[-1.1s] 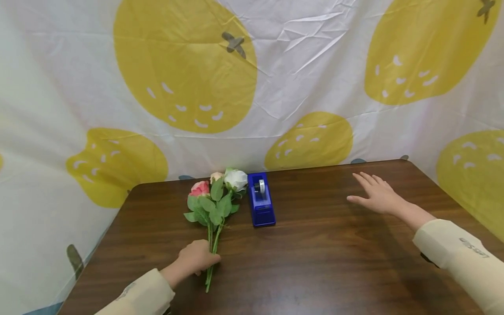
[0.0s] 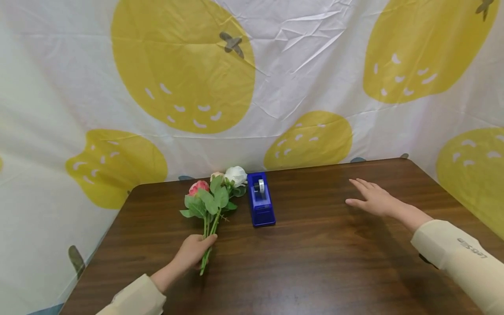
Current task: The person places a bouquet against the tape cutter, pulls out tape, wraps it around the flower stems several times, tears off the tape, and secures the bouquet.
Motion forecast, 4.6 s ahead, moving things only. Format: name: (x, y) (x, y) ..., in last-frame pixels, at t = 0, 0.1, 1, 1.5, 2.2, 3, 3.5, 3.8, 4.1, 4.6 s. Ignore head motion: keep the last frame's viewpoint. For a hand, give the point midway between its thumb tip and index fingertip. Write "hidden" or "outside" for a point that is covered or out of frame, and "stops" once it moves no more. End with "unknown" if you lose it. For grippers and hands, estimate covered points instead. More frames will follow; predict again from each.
bouquet of artificial roses: (213, 203) (213, 203) (206, 188) (231, 160) (306, 191) (329, 239) (333, 242) (331, 242) (331, 242) (321, 242)
left hand: (211, 236) (212, 236) (212, 230) (217, 217) (247, 231) (264, 250) (269, 246) (268, 246) (265, 245) (246, 203)

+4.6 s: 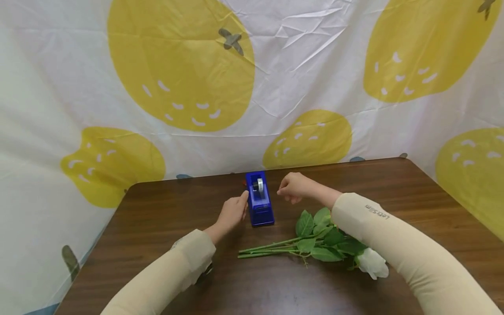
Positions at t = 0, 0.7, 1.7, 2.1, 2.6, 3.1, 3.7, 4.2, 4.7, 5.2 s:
bouquet of artificial roses: (324, 243) (324, 243) (324, 243) (324, 243) (326, 237) (325, 233) (325, 223) (325, 221) (325, 221) (323, 215)
left hand: (245, 201) (253, 203) (252, 206) (248, 208) (255, 244) (257, 239) (257, 238) (262, 236) stops
right hand: (274, 191) (262, 199) (260, 215) (264, 235) stops

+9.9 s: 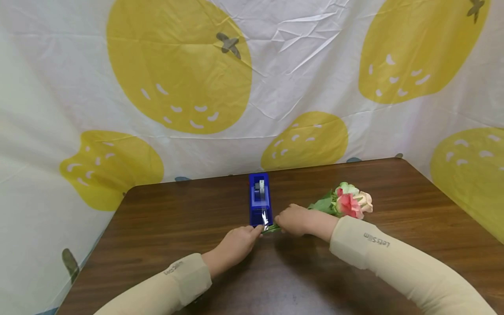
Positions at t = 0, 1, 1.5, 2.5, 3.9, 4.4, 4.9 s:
bouquet of artificial roses: (324, 209) (319, 208) (318, 206) (319, 204) stops
right hand: (278, 224) (276, 224) (277, 222) (276, 219) (273, 217) stops

